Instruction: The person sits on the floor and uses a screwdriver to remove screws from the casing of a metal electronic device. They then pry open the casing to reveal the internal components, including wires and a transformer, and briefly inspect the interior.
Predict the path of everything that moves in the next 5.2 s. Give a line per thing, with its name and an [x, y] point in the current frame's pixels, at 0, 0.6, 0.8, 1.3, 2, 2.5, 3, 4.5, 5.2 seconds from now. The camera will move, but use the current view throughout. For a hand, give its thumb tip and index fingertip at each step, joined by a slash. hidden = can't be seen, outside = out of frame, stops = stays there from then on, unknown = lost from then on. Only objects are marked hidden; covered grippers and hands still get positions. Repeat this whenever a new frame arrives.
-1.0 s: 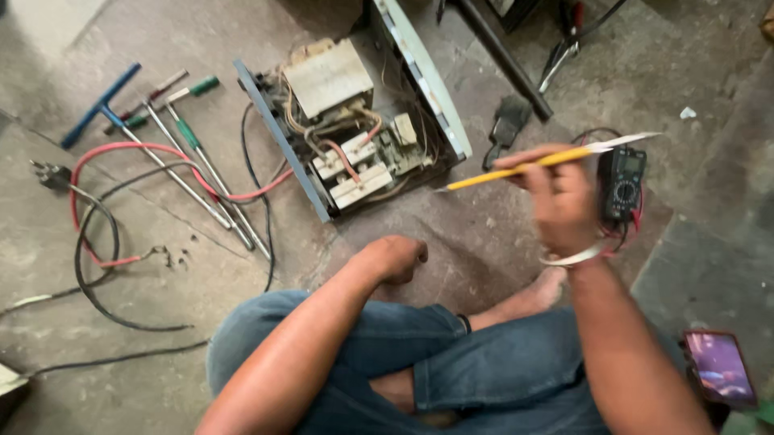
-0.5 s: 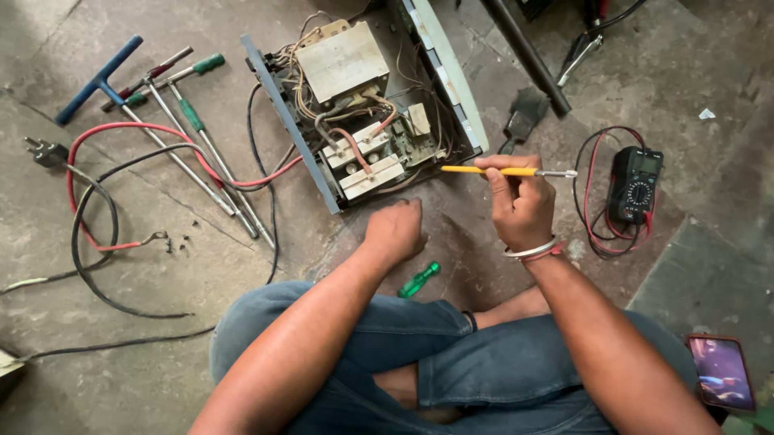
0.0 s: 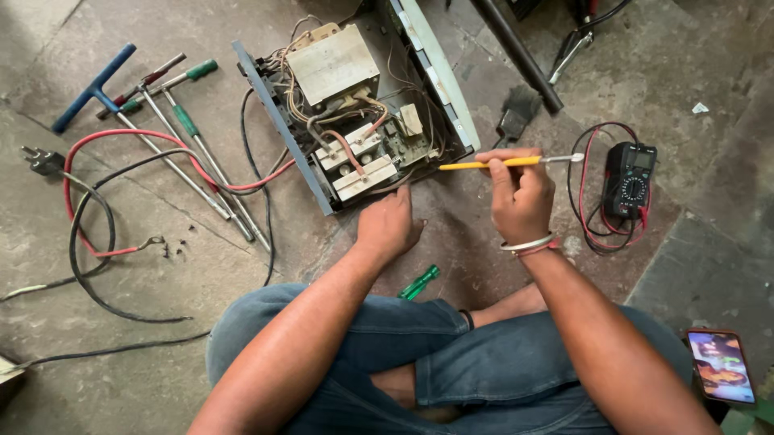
yellow long screwdriver: [508, 162] [515, 153] [520, 152] [532, 148] [460, 245] [460, 265] [486, 201] [487, 156] [493, 151]
left hand: [424, 224]/[403, 191] [422, 228]/[406, 177] [424, 226]/[409, 175] [432, 193]/[426, 180] [404, 149]/[398, 152] [430, 190]/[424, 193] [424, 170]/[421, 163] [421, 162]/[422, 159] [421, 162]/[421, 157]
right hand: [495, 159]/[494, 156] [517, 147]/[515, 145] [526, 144]/[523, 143] [560, 128]/[554, 135] [459, 250]/[459, 239] [457, 242]/[461, 234] [487, 223]/[491, 204] [486, 153]/[486, 145] [491, 147]/[493, 141]

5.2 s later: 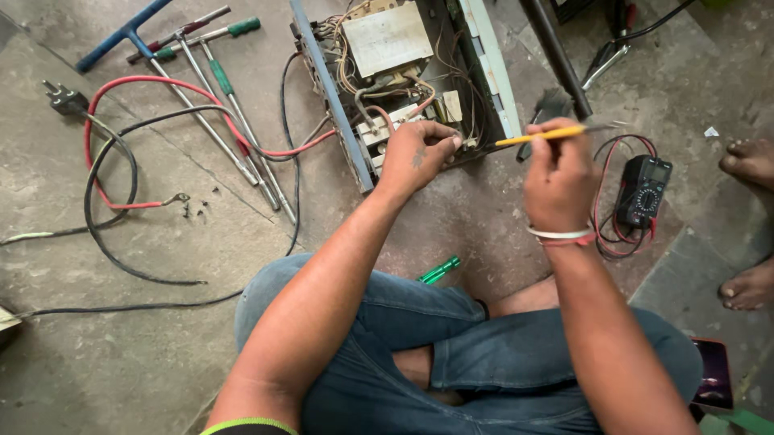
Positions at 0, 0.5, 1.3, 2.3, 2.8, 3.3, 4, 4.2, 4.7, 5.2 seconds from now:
yellow long screwdriver: [550, 134] [531, 140] [549, 150] [550, 159] [543, 168] [543, 193] [555, 164] [555, 162] [561, 162] [554, 154]
left hand: [457, 142]/[455, 138] [458, 144]/[456, 139] [460, 144]/[457, 139] [460, 143]/[458, 138] [458, 135]/[454, 131] [447, 114]/[443, 115] [450, 119]/[446, 116] [450, 119]/[446, 116] [450, 128]/[446, 125] [455, 138]/[447, 132]
right hand: [540, 133]/[543, 126] [522, 138]/[526, 133] [533, 148]/[540, 141] [531, 155]/[543, 152] [523, 163]/[533, 162] [523, 186]/[535, 182] [549, 160]/[559, 159] [549, 157]/[558, 156] [556, 158]/[565, 157] [549, 150]/[558, 150]

